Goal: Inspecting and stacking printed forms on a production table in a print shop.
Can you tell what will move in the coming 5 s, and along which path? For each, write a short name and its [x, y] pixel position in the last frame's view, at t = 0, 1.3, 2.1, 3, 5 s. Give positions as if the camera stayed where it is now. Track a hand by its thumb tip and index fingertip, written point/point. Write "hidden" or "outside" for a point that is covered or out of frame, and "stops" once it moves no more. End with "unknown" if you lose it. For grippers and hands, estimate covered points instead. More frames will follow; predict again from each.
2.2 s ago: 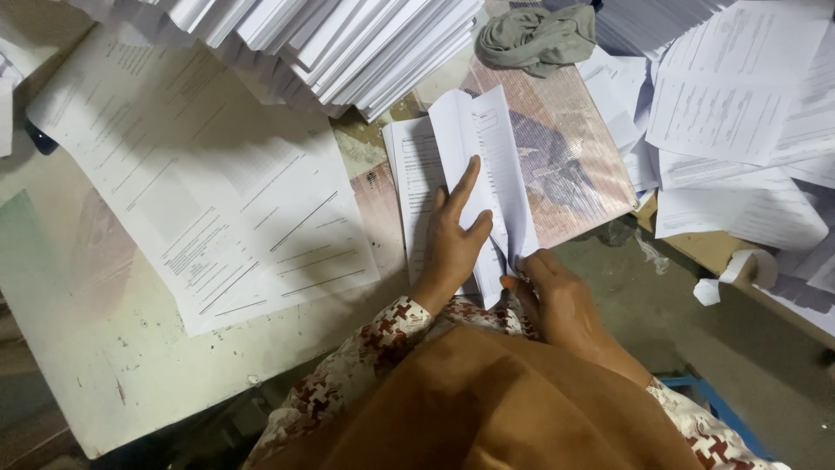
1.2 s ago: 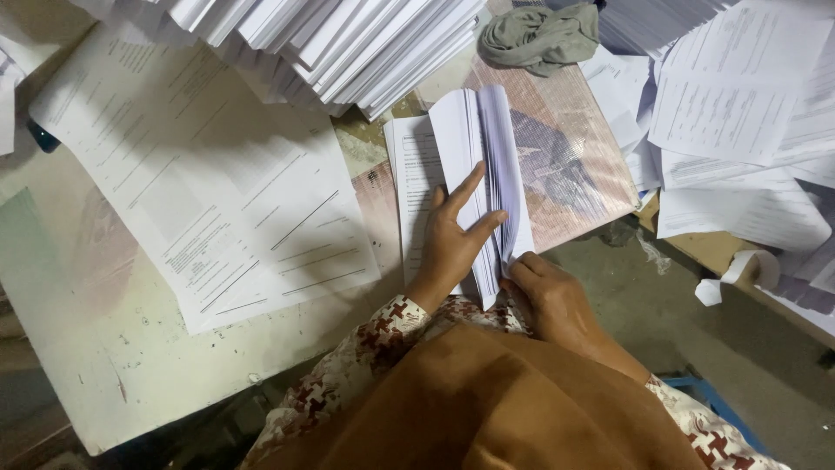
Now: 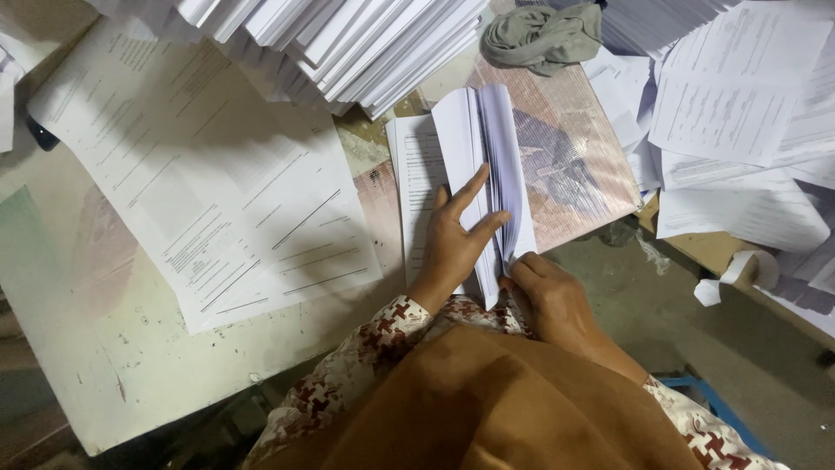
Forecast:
bundle of white printed forms: [470, 196] [468, 195] [461, 196] [509, 170] hidden
left hand: [508, 218]/[485, 167] [504, 217]/[479, 166] [497, 215]/[471, 149] [415, 232]/[404, 191] unknown
right hand: [506, 279]/[512, 283] [506, 280]/[511, 282] [502, 200]/[506, 197] [525, 221]/[542, 178] unknown

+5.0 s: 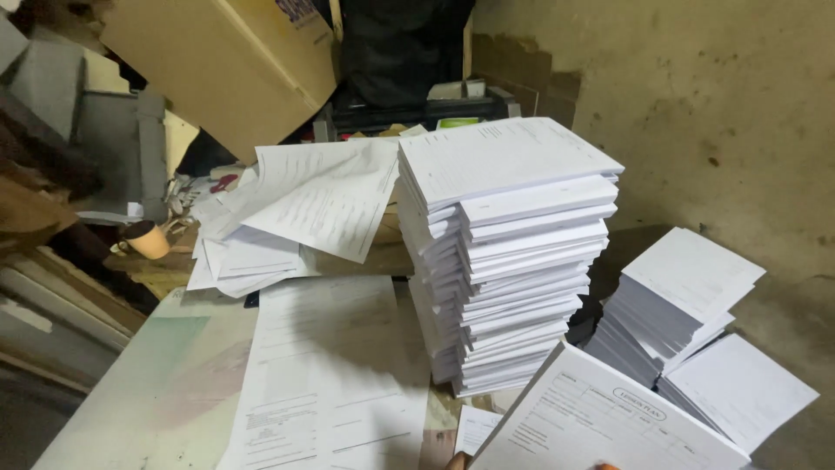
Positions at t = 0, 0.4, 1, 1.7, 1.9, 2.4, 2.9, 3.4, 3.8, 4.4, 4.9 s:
bundle of white printed forms: hidden [576, 355] [536, 90] [516, 156] [515, 160] [512, 180] [512, 180] hidden hidden hidden hidden
bundle of white printed forms: [476, 428] [476, 428] [476, 428] [476, 428] [476, 428] [476, 428] [476, 428] [540, 448] [528, 455] [525, 444] [512, 435]

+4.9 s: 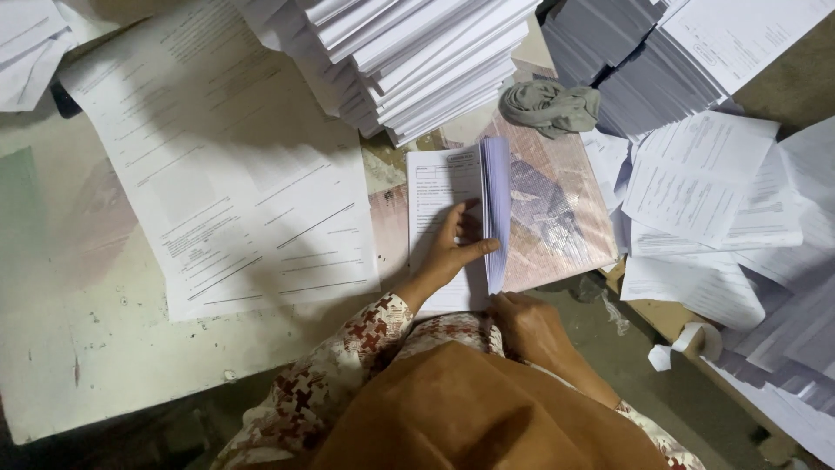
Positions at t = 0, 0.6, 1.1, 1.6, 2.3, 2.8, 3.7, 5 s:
left hand: [496, 248]/[471, 204] [489, 243]/[459, 198] [492, 243]/[479, 221] [493, 246]/[474, 222] [492, 244]/[474, 221] [491, 244]/[473, 220] [494, 245]/[472, 215] [500, 247]/[481, 200]

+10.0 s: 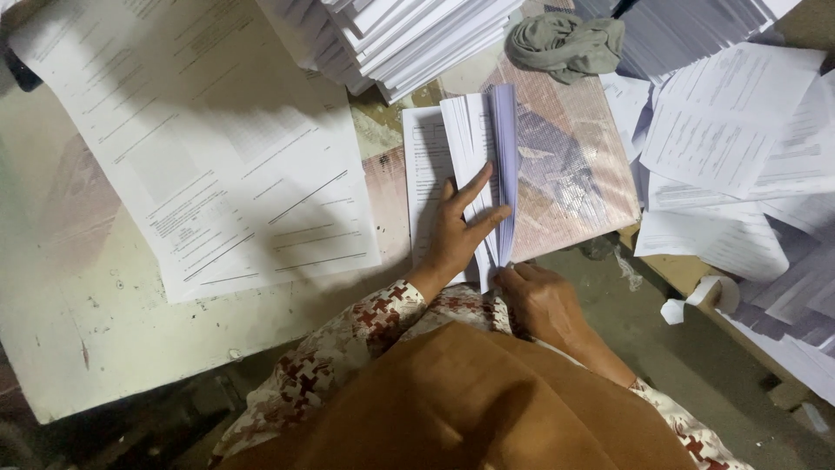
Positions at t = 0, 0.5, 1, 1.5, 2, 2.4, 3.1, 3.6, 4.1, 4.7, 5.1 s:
left hand: [503, 215]/[490, 169] [506, 212]/[488, 166] [488, 205]/[478, 151] [510, 212]/[493, 161] [512, 215]/[489, 164] [494, 211]/[495, 158] [512, 211]/[491, 160] [488, 208]/[498, 164] [518, 215]/[492, 163] [508, 211]/[489, 167] [488, 212]/[497, 163]
right hand: [503, 286]/[499, 280] [502, 286]/[500, 278] [501, 283]/[521, 284] [506, 281]/[511, 281] [507, 281]/[513, 282] [504, 281]/[507, 280] [503, 282]/[502, 282] [502, 282]/[525, 278] [502, 282]/[511, 287] [503, 280]/[511, 285] [511, 279]/[531, 281]

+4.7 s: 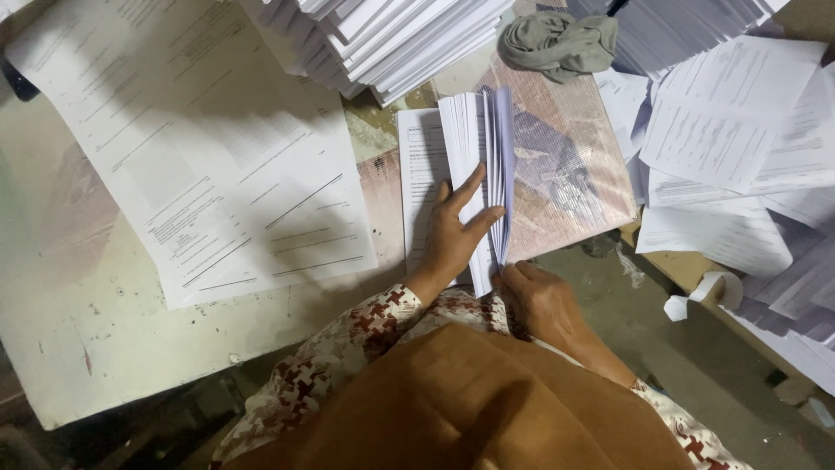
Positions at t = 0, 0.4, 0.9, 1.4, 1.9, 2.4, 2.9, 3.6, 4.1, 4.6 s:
left hand: [501, 211]/[481, 166] [481, 212]/[488, 162] [510, 216]/[485, 162] [504, 213]/[484, 165] [484, 209]/[487, 160] [513, 215]/[487, 163] [510, 212]/[487, 162] [495, 213]/[482, 159] [503, 218]/[490, 166] [511, 218]/[487, 163]
right hand: [497, 280]/[505, 285] [506, 279]/[526, 280] [496, 280]/[505, 284] [499, 280]/[507, 284] [504, 278]/[520, 276] [497, 283]/[506, 290] stops

